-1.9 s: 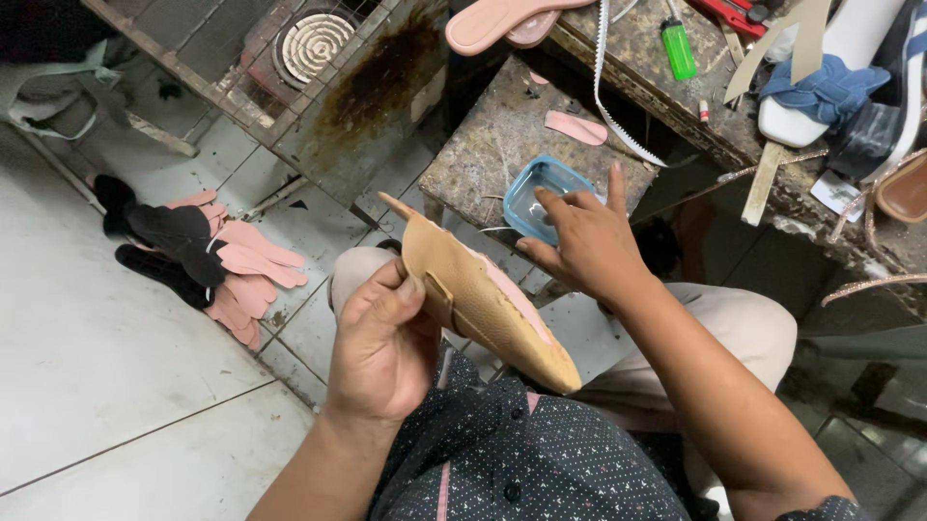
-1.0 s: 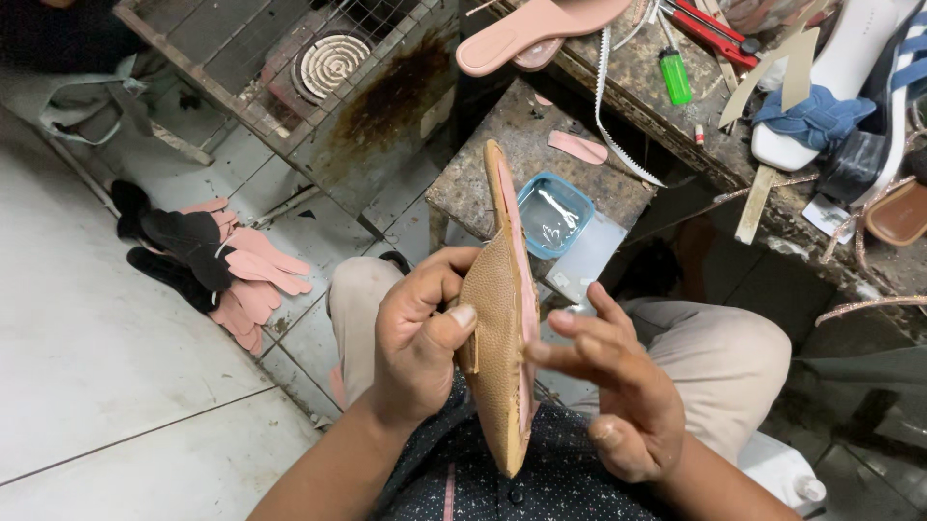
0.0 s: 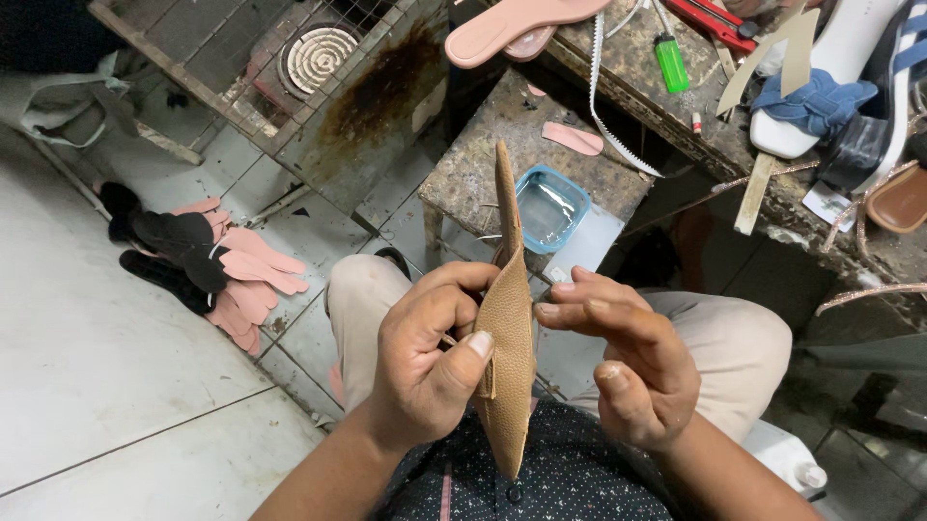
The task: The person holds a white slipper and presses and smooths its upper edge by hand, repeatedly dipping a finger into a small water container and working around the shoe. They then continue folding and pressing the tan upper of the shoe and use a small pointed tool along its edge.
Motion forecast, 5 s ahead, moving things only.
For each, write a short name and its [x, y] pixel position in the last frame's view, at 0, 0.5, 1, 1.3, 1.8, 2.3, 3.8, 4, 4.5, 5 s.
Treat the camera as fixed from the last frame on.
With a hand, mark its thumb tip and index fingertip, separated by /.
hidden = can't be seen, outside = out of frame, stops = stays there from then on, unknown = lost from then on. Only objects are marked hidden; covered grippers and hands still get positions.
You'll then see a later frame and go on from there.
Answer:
tan leather mule shoe: [507, 313] [508, 317] [505, 316] [504, 313] [490, 304] [497, 318] [474, 316] [453, 313] [465, 296] [479, 288]
left hand: [481, 336]/[471, 339] [485, 339]/[476, 340] [484, 339]/[473, 338] [482, 334]/[469, 336] [465, 317]/[461, 328] [470, 319]/[470, 333] [444, 300]/[467, 281] [424, 292]/[452, 264] [432, 291]/[450, 280] [459, 288]/[468, 283]
right hand: [608, 365]/[594, 303] [582, 356]/[581, 294] [559, 352]/[568, 306] [572, 367]/[572, 319] [610, 409]/[586, 332] [575, 402]/[574, 317] [560, 354]/[579, 273] [533, 260]/[554, 210] [561, 260]/[569, 224] [587, 444]/[565, 334]

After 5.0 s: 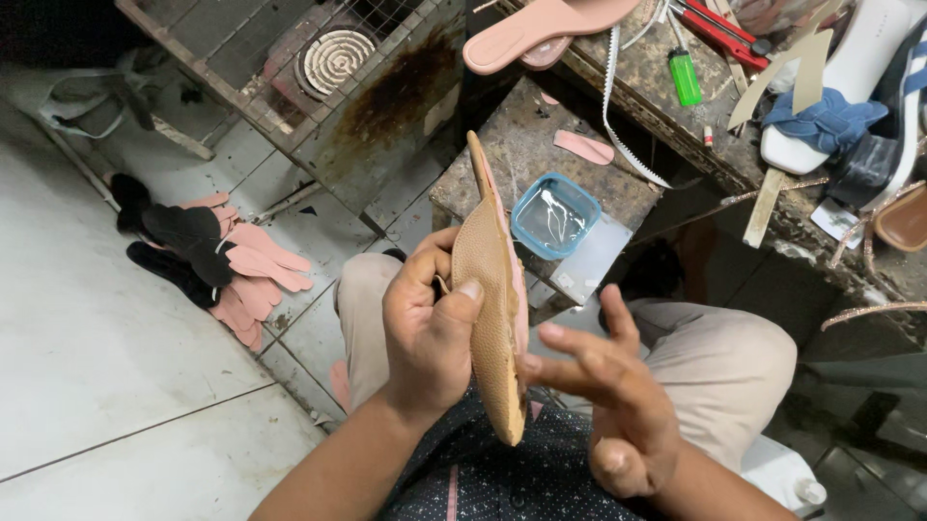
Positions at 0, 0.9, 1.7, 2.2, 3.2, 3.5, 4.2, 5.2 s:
tan leather mule shoe: [491, 289] [500, 294] [513, 300] [495, 297] [496, 299] [497, 296] [495, 285] [468, 290]
left hand: [471, 289]/[480, 285] [490, 296]/[487, 294] [500, 308]/[494, 312] [482, 282]/[484, 282] [483, 279]/[485, 277] [491, 290]/[481, 296] [489, 290]/[473, 290] [410, 296]/[439, 271]
right hand: [594, 447]/[576, 337] [550, 447]/[559, 318] [611, 383]/[594, 290] [594, 466]/[569, 376] [587, 460]/[567, 372] [587, 440]/[573, 356] [551, 412]/[538, 324] [530, 268]/[555, 204]

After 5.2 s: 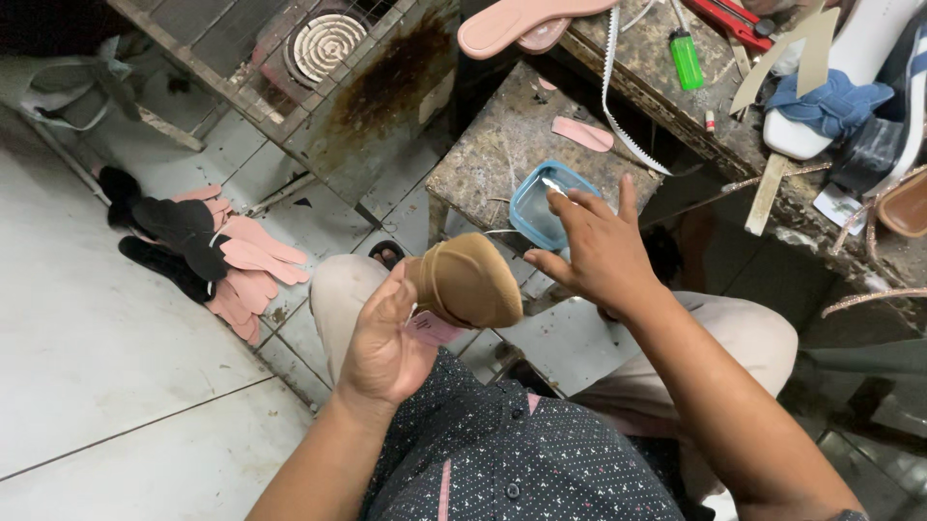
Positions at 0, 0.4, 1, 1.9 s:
tan leather mule shoe: [466, 282] [457, 309] [477, 301] [479, 305]
left hand: [407, 289]/[437, 263] [420, 287]/[415, 261] [434, 276]/[422, 240] [436, 280]/[424, 244]
right hand: [529, 258]/[553, 193] [556, 254]/[568, 210] [578, 444]/[558, 321] [567, 430]/[557, 320]

